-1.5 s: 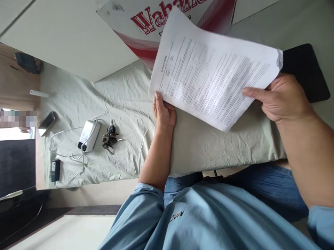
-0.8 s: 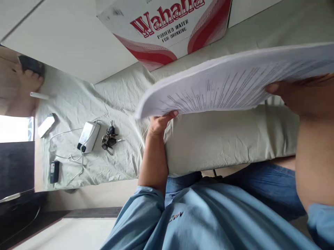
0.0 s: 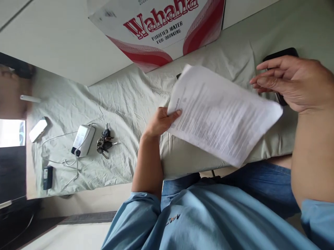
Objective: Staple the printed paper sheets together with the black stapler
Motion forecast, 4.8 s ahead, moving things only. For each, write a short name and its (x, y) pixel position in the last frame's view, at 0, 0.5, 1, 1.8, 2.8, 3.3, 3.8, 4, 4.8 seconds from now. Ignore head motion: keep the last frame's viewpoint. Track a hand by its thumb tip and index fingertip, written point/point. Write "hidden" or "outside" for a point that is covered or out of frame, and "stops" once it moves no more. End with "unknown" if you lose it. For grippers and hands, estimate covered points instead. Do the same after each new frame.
stack of printed paper sheets: (223, 118) (226, 136) (228, 130) (229, 125) (229, 125) (229, 124) (230, 139) (224, 125) (223, 119)
right hand: (245, 82)/(251, 72) (220, 98)/(232, 103) (234, 93)/(238, 98) (236, 89)/(240, 92) (235, 88)/(241, 92) (238, 88)/(242, 92) (224, 105)/(233, 104) (230, 89)/(239, 92) (234, 81)/(242, 81)

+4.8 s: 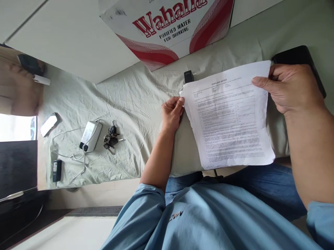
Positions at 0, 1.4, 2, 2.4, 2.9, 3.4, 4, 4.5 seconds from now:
right hand: (242, 79)/(250, 79) (239, 83)/(245, 81) (246, 68)/(256, 71) (246, 69)/(253, 73) (236, 79)/(246, 78) (242, 86)/(245, 83) (238, 87)/(243, 82) (236, 87)/(242, 82)

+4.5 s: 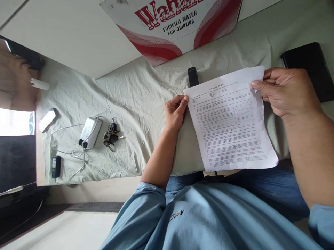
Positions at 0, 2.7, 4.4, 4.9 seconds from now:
stack of printed paper sheets: (230, 122) (234, 98) (231, 127) (230, 129)
left hand: (191, 94)/(189, 103) (187, 123)/(186, 119) (188, 101)/(188, 98) (182, 98)/(190, 85)

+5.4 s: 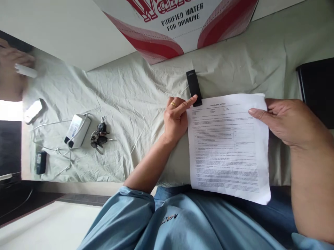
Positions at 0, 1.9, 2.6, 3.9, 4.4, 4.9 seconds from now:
stack of printed paper sheets: (229, 146) (239, 134) (239, 135) (236, 133) (233, 135) (233, 135)
left hand: (183, 106)/(198, 96) (189, 104)/(177, 118) (193, 106)/(180, 118) (195, 109)/(178, 120) stops

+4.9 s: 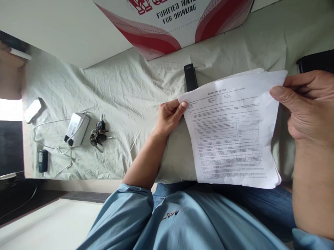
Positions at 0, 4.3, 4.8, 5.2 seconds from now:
stack of printed paper sheets: (231, 131) hidden (235, 138) (234, 129)
left hand: (192, 105)/(177, 117) (182, 101)/(187, 86) (184, 103)/(196, 91) (162, 87)/(181, 105)

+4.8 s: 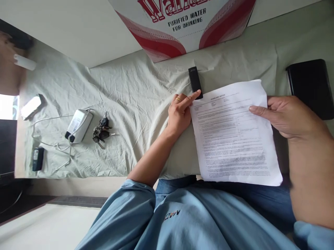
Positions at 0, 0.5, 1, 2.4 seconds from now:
stack of printed paper sheets: (234, 135) (233, 125) (230, 125) (230, 123)
left hand: (187, 103)/(198, 93) (170, 86)/(185, 104) (192, 97)/(180, 110) (186, 96)/(188, 109)
right hand: (241, 112)/(248, 113) (250, 102)/(252, 98) (246, 100)/(254, 98) (253, 88)/(265, 89)

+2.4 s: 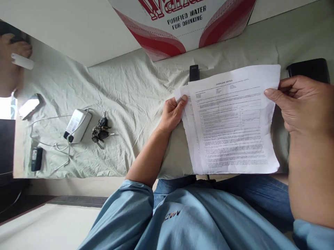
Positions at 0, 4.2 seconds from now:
stack of printed paper sheets: (230, 122) (233, 139)
left hand: (186, 95)/(188, 108) (187, 107)/(187, 104)

